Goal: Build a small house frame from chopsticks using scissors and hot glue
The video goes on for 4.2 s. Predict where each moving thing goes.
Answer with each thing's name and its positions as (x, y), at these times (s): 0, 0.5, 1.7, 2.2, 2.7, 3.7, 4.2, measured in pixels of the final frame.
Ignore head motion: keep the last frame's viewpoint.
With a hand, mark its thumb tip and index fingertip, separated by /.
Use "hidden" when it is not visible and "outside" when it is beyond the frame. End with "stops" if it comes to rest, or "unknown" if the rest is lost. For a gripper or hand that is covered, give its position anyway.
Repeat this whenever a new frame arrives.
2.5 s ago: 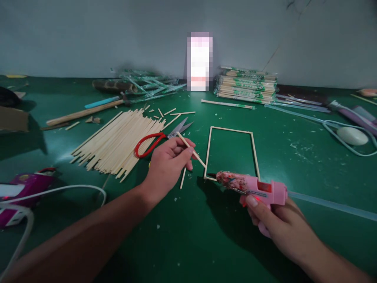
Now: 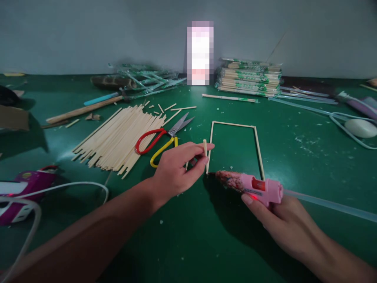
pink hot glue gun: (253, 187) (253, 187) (253, 188) (253, 188) (254, 188) (254, 188) (273, 178)
left hand: (206, 158)/(211, 156) (207, 161)/(213, 161) (210, 165)/(219, 162) (213, 166)/(220, 161) (212, 166)/(219, 163) (211, 165)/(217, 164) (210, 168)/(215, 165)
right hand: (243, 194)/(229, 180) (243, 194)/(226, 178) (243, 198)/(226, 179) (244, 196)/(226, 179) (245, 196)/(228, 178) (246, 197)/(230, 181) (264, 181)/(251, 190)

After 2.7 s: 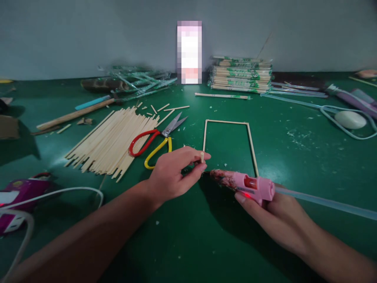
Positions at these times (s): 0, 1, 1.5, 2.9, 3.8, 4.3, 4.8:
pink hot glue gun: (246, 185) (246, 185) (264, 174) (249, 187) stops
left hand: (204, 165)/(210, 161) (203, 164)/(209, 163) (202, 167)/(207, 164) (199, 163)/(217, 152) (202, 168)/(209, 146) (204, 165)/(213, 161) (203, 166)/(213, 159)
right hand: (237, 193)/(221, 176) (239, 194)/(223, 179) (255, 177)/(244, 187) (239, 197)/(222, 178) stops

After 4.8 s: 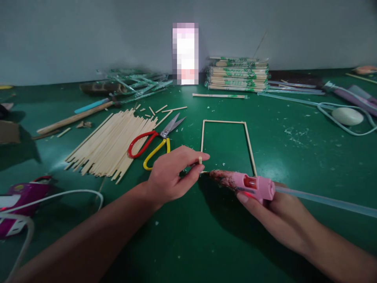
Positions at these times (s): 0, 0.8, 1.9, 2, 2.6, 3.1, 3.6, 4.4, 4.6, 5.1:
pink hot glue gun: (247, 185) (289, 146) (291, 137) (292, 137) (295, 135) (294, 136) (293, 136) (293, 136) (294, 136) (298, 134)
left hand: (200, 166)/(210, 159) (201, 167)/(211, 160) (203, 169)/(209, 161) (203, 169)/(208, 161) (201, 168)/(206, 167) stops
right hand: (238, 194)/(222, 178) (291, 145)/(264, 160) (299, 134)/(271, 147) (299, 134)/(271, 148) (308, 131)/(271, 147) (306, 132)/(271, 147) (304, 133)/(270, 147) (304, 132)/(270, 147) (307, 131)/(270, 147) (306, 128)/(277, 148)

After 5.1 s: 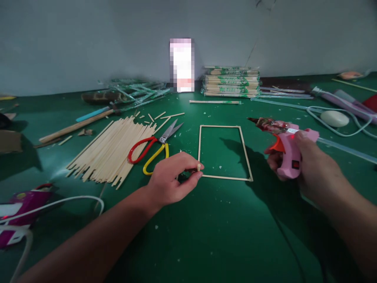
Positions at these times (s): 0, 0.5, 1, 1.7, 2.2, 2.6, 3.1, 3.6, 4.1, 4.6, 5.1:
pink hot glue gun: (287, 137) (284, 141) (274, 141) (278, 142) stops
rectangular chopstick frame: (223, 152) (223, 152) (223, 152) (223, 151) (225, 153) (226, 155) (225, 156) (221, 162) (222, 177) (222, 171) (225, 174)
short chopstick piece: (199, 167) (199, 168) (199, 168) (199, 169) (197, 165) (197, 162) (189, 160) (181, 151) (182, 149) stops
left hand: (200, 172)/(203, 171) (200, 172)/(203, 171) (199, 172)/(204, 172) (200, 172)/(203, 172) (198, 169)/(202, 168) (195, 165)/(198, 166) (189, 162)/(191, 163) (181, 155)/(185, 152) (181, 153)/(185, 150) (179, 152)/(182, 147) (179, 150)/(183, 145)
right hand: (294, 131)/(269, 150) (287, 134)/(281, 160) (284, 140)/(292, 158) (238, 178)/(236, 179) (236, 180)/(234, 183) (232, 182)/(229, 184) (225, 186)/(222, 188) (203, 191)/(197, 189) (192, 213)/(187, 197) (209, 211)/(191, 194) (204, 210)/(190, 197)

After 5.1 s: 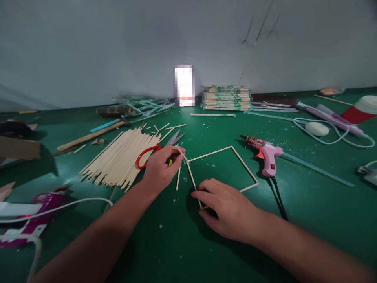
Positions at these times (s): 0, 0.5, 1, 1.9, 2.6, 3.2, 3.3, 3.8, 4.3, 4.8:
rectangular chopstick frame: (221, 176) (222, 179) (223, 183) (220, 184) stops
short chopstick piece: (183, 154) (183, 151) (185, 150) (188, 150) (189, 151) (189, 149) (189, 150) stops
left hand: (182, 156)/(185, 152) (183, 152)/(185, 148) (184, 152)/(187, 148) (189, 153)/(191, 149) (191, 153)/(193, 150) (192, 153)/(191, 154) (191, 153)/(191, 155) (183, 158)/(187, 150) (182, 156)/(183, 159) (172, 150)/(176, 145)
right hand: (203, 209)/(191, 198) (198, 206)/(188, 204) (195, 207)/(185, 206) (196, 210)/(184, 210) (192, 215)/(184, 211) (197, 144)/(186, 137) (192, 145)/(183, 139) (198, 147)/(183, 140) stops

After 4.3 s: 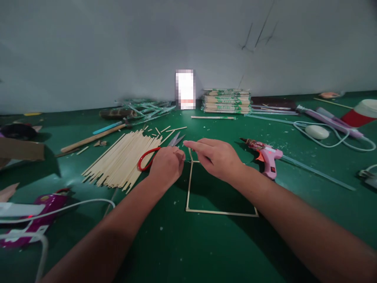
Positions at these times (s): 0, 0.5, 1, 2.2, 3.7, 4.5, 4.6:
short chopstick piece: (180, 180) (180, 180) hidden (177, 187) (176, 183) stops
left hand: (183, 158)/(183, 161) (173, 152)/(177, 147) (189, 161)/(189, 162) (186, 162)/(186, 165) (163, 150)/(168, 150) (172, 152)/(176, 147) unknown
right hand: (199, 151)/(183, 143) (198, 151)/(183, 144) (198, 151)/(184, 143) (196, 158)/(180, 146) (198, 156)/(185, 138) stops

